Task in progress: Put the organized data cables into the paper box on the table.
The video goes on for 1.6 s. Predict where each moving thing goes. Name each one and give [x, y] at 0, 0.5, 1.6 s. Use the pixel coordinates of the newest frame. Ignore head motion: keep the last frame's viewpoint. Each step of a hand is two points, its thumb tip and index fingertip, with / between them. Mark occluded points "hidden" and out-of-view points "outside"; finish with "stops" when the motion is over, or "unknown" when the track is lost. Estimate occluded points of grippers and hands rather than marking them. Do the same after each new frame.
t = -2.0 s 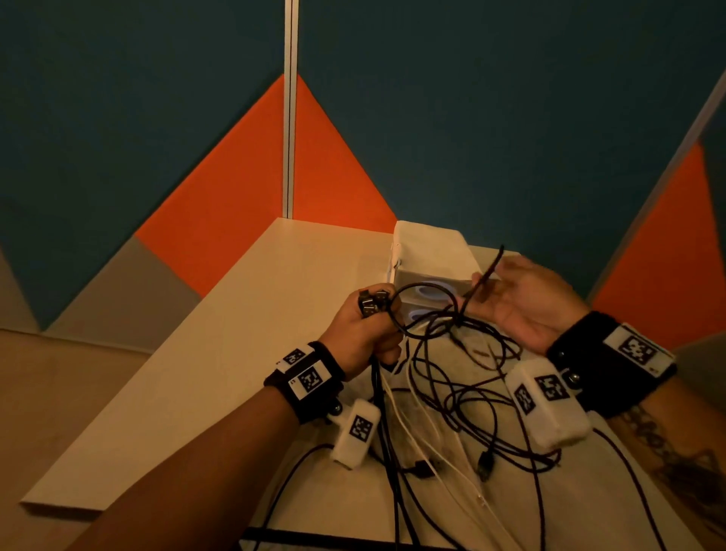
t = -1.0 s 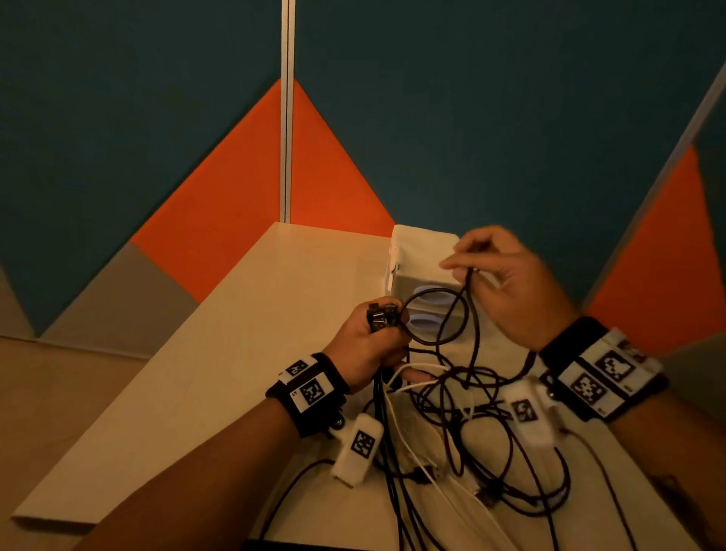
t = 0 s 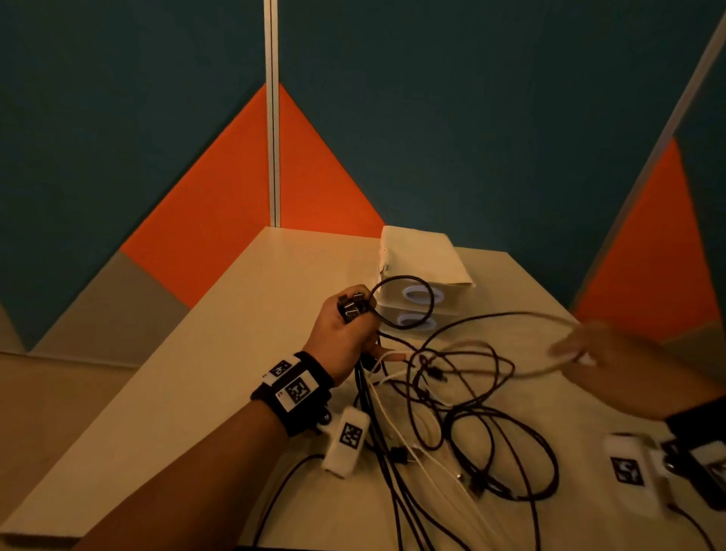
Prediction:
bundle of black and white cables: [368, 392] [371, 395] [381, 413]
long black cable: [476, 341] [424, 350] [456, 350]
left hand: [377, 324]/[373, 319] [395, 332]/[397, 328] [411, 329]/[405, 328]
right hand: [556, 368]/[547, 361] [430, 360]/[399, 335] [435, 409]/[447, 371]

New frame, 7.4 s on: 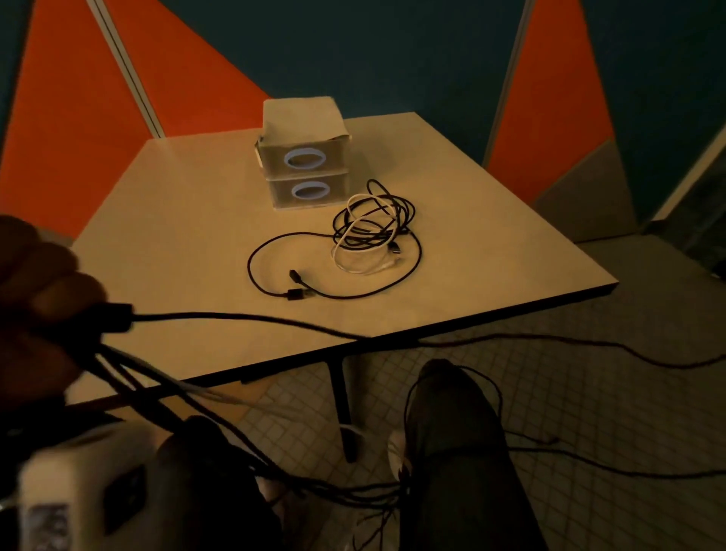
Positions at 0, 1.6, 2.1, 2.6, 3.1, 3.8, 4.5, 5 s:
bundle of black and white cables: hidden [305, 399] [282, 394] hidden hidden hidden hidden hidden

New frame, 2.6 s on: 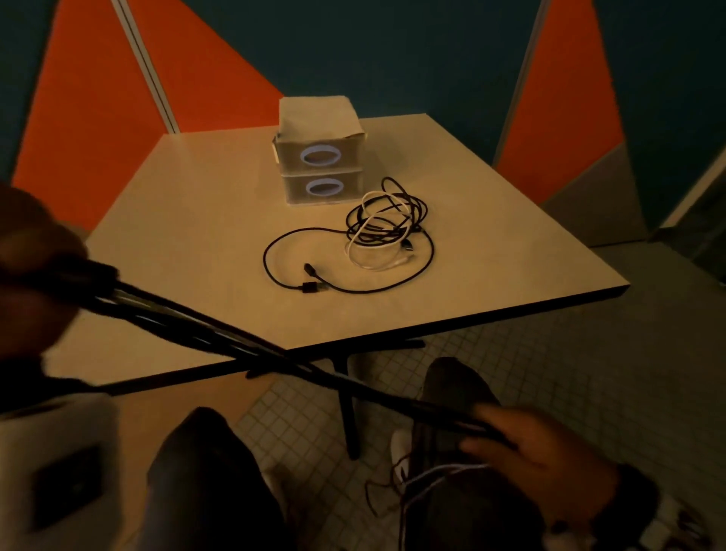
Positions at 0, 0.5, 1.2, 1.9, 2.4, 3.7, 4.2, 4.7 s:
bundle of black and white cables: hidden hidden hidden hidden hidden [258, 348] [280, 359] [270, 340]
black USB cable: [346, 282] [346, 282] [346, 282] [346, 282] [346, 282] [310, 230] [315, 239] [321, 234]

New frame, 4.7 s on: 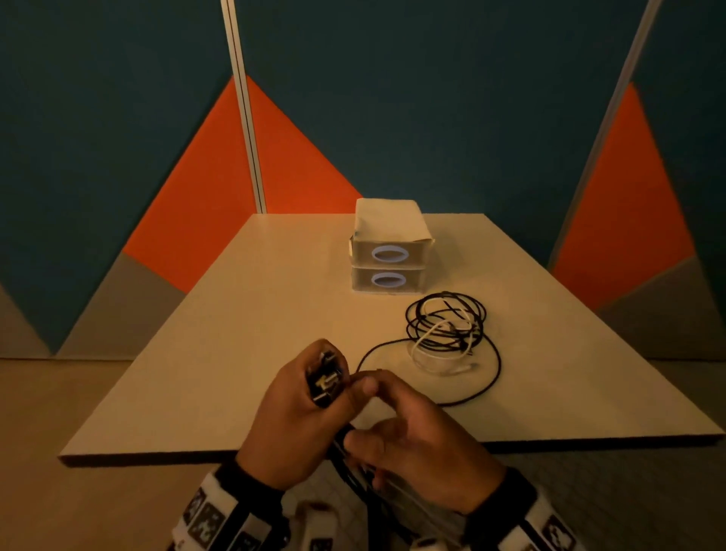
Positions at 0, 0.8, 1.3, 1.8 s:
bundle of black and white cables: [343, 449] [281, 410] [267, 411] [251, 412]
black USB cable: [397, 344] [385, 382] [322, 358] [369, 373]
left hand: [376, 383]/[343, 391] [242, 337]/[228, 345] unknown
right hand: [343, 441]/[342, 386] [411, 392]/[415, 399] [429, 355]/[435, 368] [404, 354]/[398, 370]

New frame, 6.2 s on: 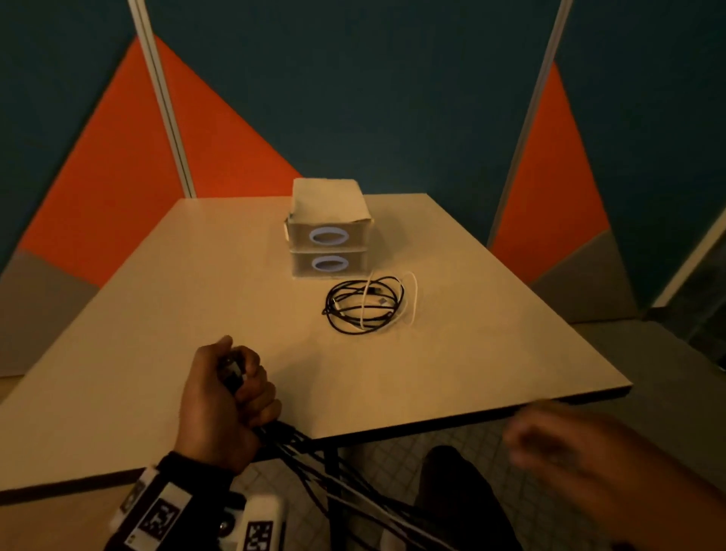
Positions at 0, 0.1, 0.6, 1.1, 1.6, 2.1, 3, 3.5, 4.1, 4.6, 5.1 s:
bundle of black and white cables: [289, 445] [286, 445] [284, 445] [290, 450] [279, 455] [272, 444] [248, 447] [256, 436] [256, 436] [192, 459] [111, 490]
white USB cable: [388, 300] [388, 300] [392, 297] [387, 317] [345, 345] [330, 367] [312, 366] [320, 368] [328, 375] [253, 354] [288, 352]
left hand: [232, 339]/[246, 375] [235, 338]/[249, 375] [242, 338]/[252, 374] [246, 325]/[257, 373] [290, 383]/[271, 379] [280, 387]/[267, 380] [143, 314]/[238, 375] [259, 327]/[248, 339] [196, 317]/[187, 342] unknown
right hand: [524, 494]/[505, 473] [457, 381]/[446, 388] [409, 322]/[411, 326] [416, 295]/[420, 307] [332, 370]/[325, 379] [299, 419]/[286, 444] [248, 447]/[262, 439] [270, 426]/[309, 458] [300, 431]/[347, 462] [358, 343]/[374, 360] [355, 335]/[364, 356]

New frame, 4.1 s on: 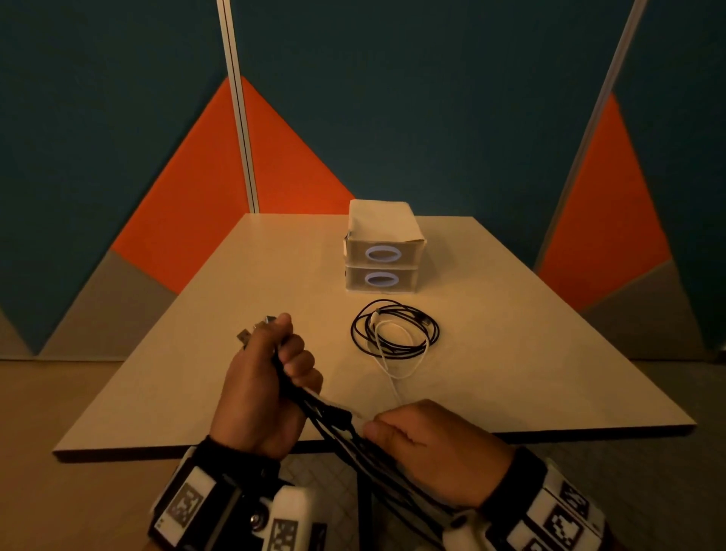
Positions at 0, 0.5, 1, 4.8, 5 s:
bundle of black and white cables: [329, 423] [281, 434] [223, 448] [366, 437] [363, 436]
white USB cable: [391, 377] [316, 355] [352, 354] hidden hidden
right hand: [363, 425]/[404, 459] [411, 353]/[426, 371] [409, 346]/[417, 366] [553, 451]/[539, 445] [441, 313]/[438, 321]

